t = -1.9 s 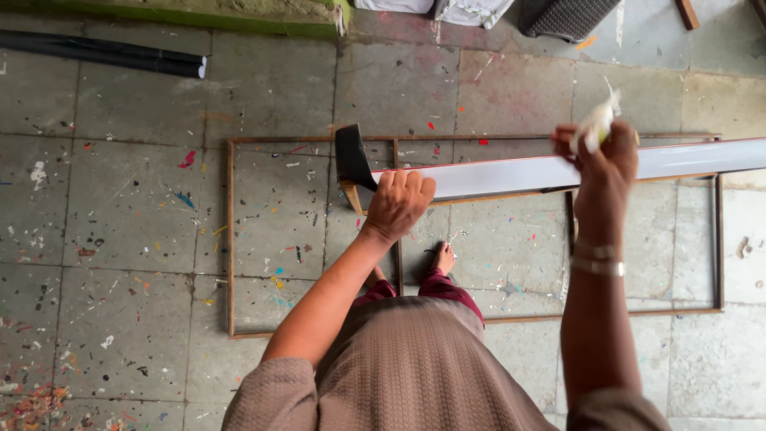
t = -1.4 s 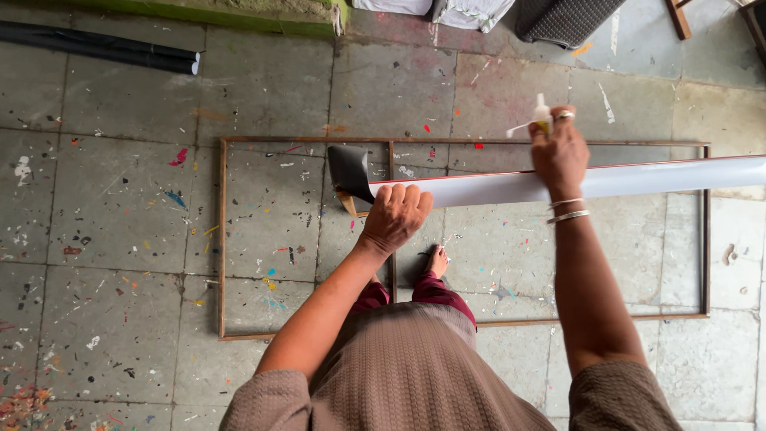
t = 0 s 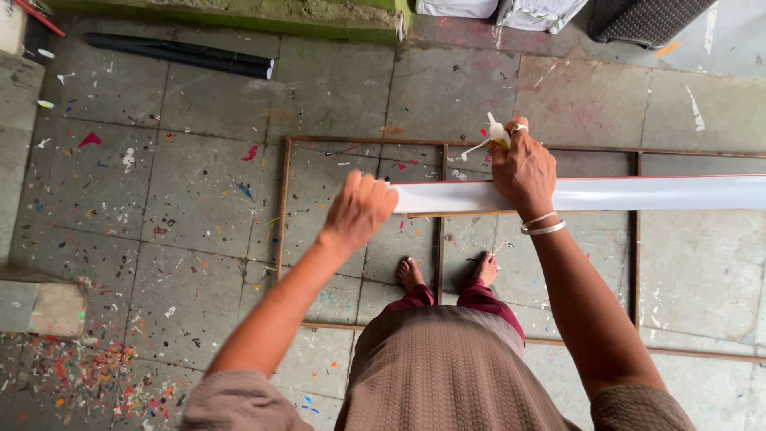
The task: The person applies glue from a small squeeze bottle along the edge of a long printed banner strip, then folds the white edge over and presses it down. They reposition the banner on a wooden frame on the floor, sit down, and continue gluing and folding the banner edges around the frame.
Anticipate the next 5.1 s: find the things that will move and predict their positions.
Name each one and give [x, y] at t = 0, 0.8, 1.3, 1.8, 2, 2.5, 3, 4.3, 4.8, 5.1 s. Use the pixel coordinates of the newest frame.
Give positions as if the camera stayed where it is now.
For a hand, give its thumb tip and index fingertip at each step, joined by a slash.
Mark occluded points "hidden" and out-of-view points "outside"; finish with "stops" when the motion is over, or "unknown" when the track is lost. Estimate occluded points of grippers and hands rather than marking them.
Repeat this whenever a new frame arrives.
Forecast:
small white glue squeeze bottle: [498, 134] [515, 129] [514, 127] [500, 130] [532, 128] [674, 126] [661, 131] [667, 122] [657, 124] [656, 125]
long black-and-white banner on wooden frame: [563, 194] [581, 191] [592, 190] [622, 195] [629, 197] [628, 199] [637, 202] [603, 194] [621, 192] [619, 195]
left hand: [384, 196]/[380, 204] [480, 161]/[460, 124] [424, 172]/[409, 132] [475, 168]/[454, 126] [470, 174]/[453, 130] [466, 175]/[448, 137] [587, 217]/[589, 160] [408, 203]/[403, 168] [408, 208]/[384, 168] [388, 177]/[373, 162]
right hand: [491, 142]/[508, 130] [509, 134]/[527, 126] [509, 135]/[525, 125] [496, 136]/[506, 128] [534, 132]/[541, 128] [664, 133]/[685, 123] [650, 133]/[671, 133] [653, 130]/[679, 128] [644, 130]/[669, 129] [642, 132]/[668, 131]

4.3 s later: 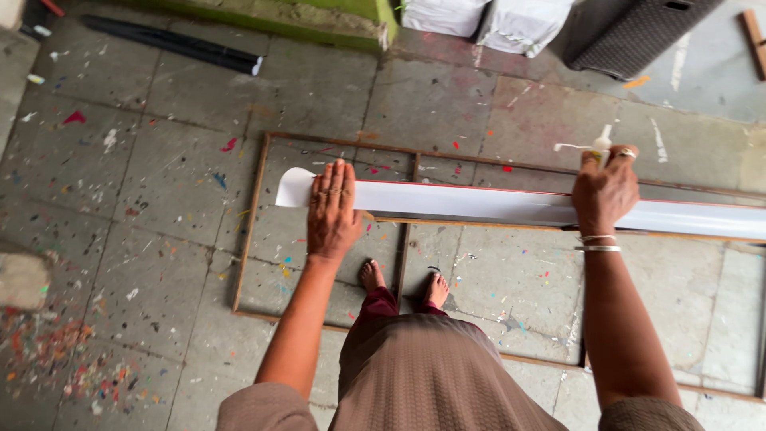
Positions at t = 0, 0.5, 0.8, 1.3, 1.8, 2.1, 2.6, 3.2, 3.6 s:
small white glue squeeze bottle: [601, 147] [590, 148] [588, 149] [577, 154] [625, 163] [734, 174] [747, 180] [713, 173] [442, 163]
long black-and-white banner on wooden frame: [533, 208] [547, 208] [549, 211] [555, 216] [575, 226] [570, 222] [549, 223] [511, 219] [492, 216]
left hand: [353, 202]/[346, 167] [349, 206]/[327, 165] [336, 175]/[325, 160] [434, 191]/[434, 157] [521, 206]/[524, 168] [487, 203]/[486, 170] [289, 192]/[280, 170] [371, 225]/[359, 177] [359, 251]/[373, 194]
right hand: [588, 154]/[611, 153] [579, 152]/[601, 153] [576, 154]/[599, 155] [567, 158]/[588, 160] [619, 166]/[637, 156] [732, 171]/[722, 179] [730, 180]/[758, 175] [697, 161]/[718, 153] [430, 163]/[446, 161]

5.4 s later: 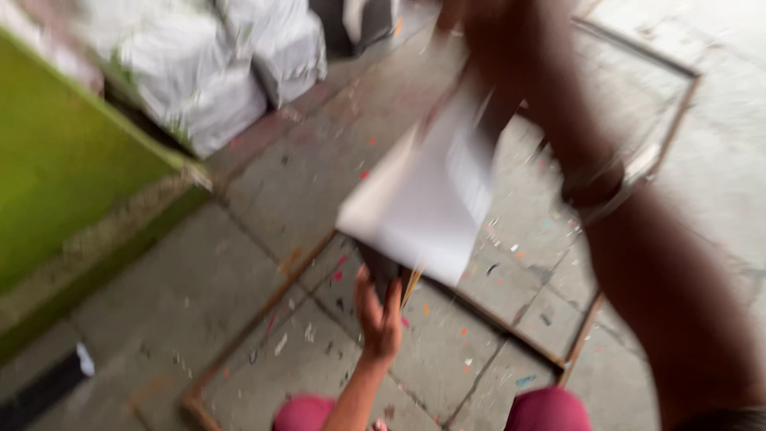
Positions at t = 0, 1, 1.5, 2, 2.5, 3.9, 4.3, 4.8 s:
small white glue squeeze bottle: hidden hidden [608, 150] [616, 72] [623, 77] [564, 194] [522, 221] [505, 237]
long black-and-white banner on wooden frame: [431, 192] [452, 168] [449, 138] [458, 150] [460, 145] [449, 161] [444, 172] [448, 176]
left hand: [394, 281]/[380, 263] [429, 265]/[411, 269] [431, 265]/[416, 267] [435, 266]/[419, 269] stops

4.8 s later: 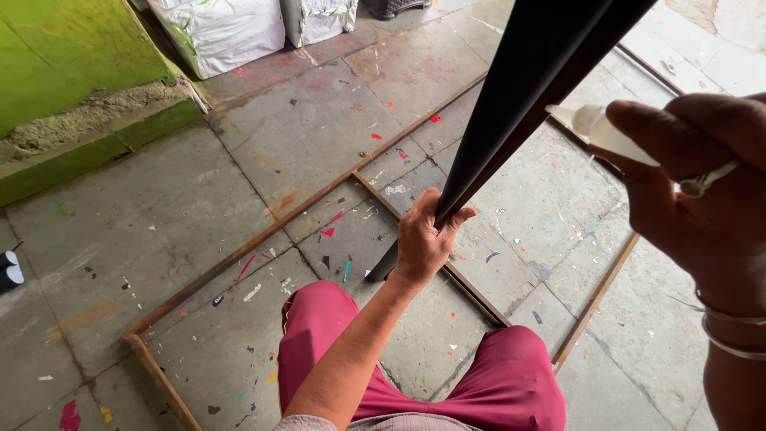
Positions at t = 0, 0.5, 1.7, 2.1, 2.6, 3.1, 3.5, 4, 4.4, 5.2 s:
small white glue squeeze bottle: [616, 135] [552, 168] [490, 210] [477, 222] [469, 230] [463, 239] [465, 237] [451, 248] [445, 253] [454, 262]
long black-and-white banner on wooden frame: [515, 102] [510, 100] [501, 123] [501, 127] [501, 135] [494, 138] [494, 139] [481, 140] [481, 150] [485, 163]
left hand: [473, 211]/[452, 215] [474, 211]/[454, 211] [469, 209]/[451, 216] [463, 210]/[447, 212] [444, 221]/[444, 214] [426, 210]/[434, 217] [425, 205]/[431, 215] [423, 202]/[431, 213] [428, 205]/[434, 213] [437, 208]/[442, 216]
right hand: [614, 155]/[615, 125] [563, 162]/[564, 151] [492, 210]/[512, 228] [485, 219]/[492, 230] [477, 223]/[474, 227] [470, 233]/[477, 245] [467, 235]/[466, 239] [460, 253]/[452, 238] [450, 259]/[447, 246] [448, 266]/[451, 254]

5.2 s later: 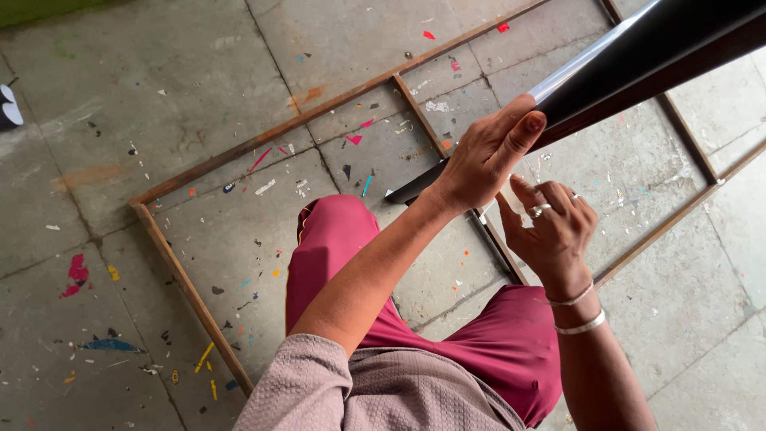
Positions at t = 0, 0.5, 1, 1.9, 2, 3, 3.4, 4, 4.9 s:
small white glue squeeze bottle: [511, 195] [505, 209] [499, 219] [487, 225] [486, 225] [500, 224] [489, 227] [468, 232] [441, 218]
long black-and-white banner on wooden frame: [616, 72] [606, 80] [599, 84] [599, 97] [596, 97] [589, 102] [587, 104] [579, 109] [550, 120]
left hand: [532, 121]/[521, 136] [540, 124]/[529, 138] [536, 126]/[528, 140] [535, 130]/[528, 144] [535, 131]/[528, 145] [538, 135]/[533, 143] [536, 133]/[530, 145] [579, 175]/[552, 137] [565, 164]/[536, 130]
right hand: [501, 198]/[513, 185] [500, 202]/[506, 193] [492, 207]/[502, 197] [498, 215]/[487, 211] [499, 216]/[486, 212] [515, 215]/[498, 214] [499, 218]/[486, 218] [475, 218]/[462, 219] [452, 214]/[443, 218]

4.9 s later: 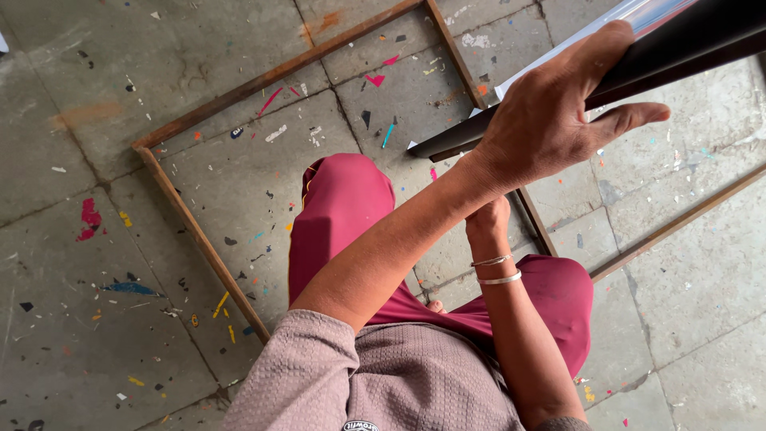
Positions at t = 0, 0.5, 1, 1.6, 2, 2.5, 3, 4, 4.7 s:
small white glue squeeze bottle: [474, 173] [459, 164] [456, 168] [448, 177] [443, 178] [543, 189] outside hidden hidden
long black-and-white banner on wooden frame: [658, 50] [653, 55] [646, 63] [633, 82] [593, 71] [694, 27] outside outside outside
left hand: [667, 116]/[633, 66] [673, 133]/[648, 61] [675, 138]/[657, 46] [675, 139]/[650, 49] [663, 136]/[651, 51] [681, 129]/[646, 52] [669, 76]/[607, 53] [670, 85]/[612, 61] [681, 92]/[616, 60]
right hand: [487, 168]/[475, 172] [462, 167]/[460, 166] [457, 168]/[454, 171] [453, 174]/[449, 177] [453, 175]/[443, 185] [552, 184]/[545, 175] outside unknown

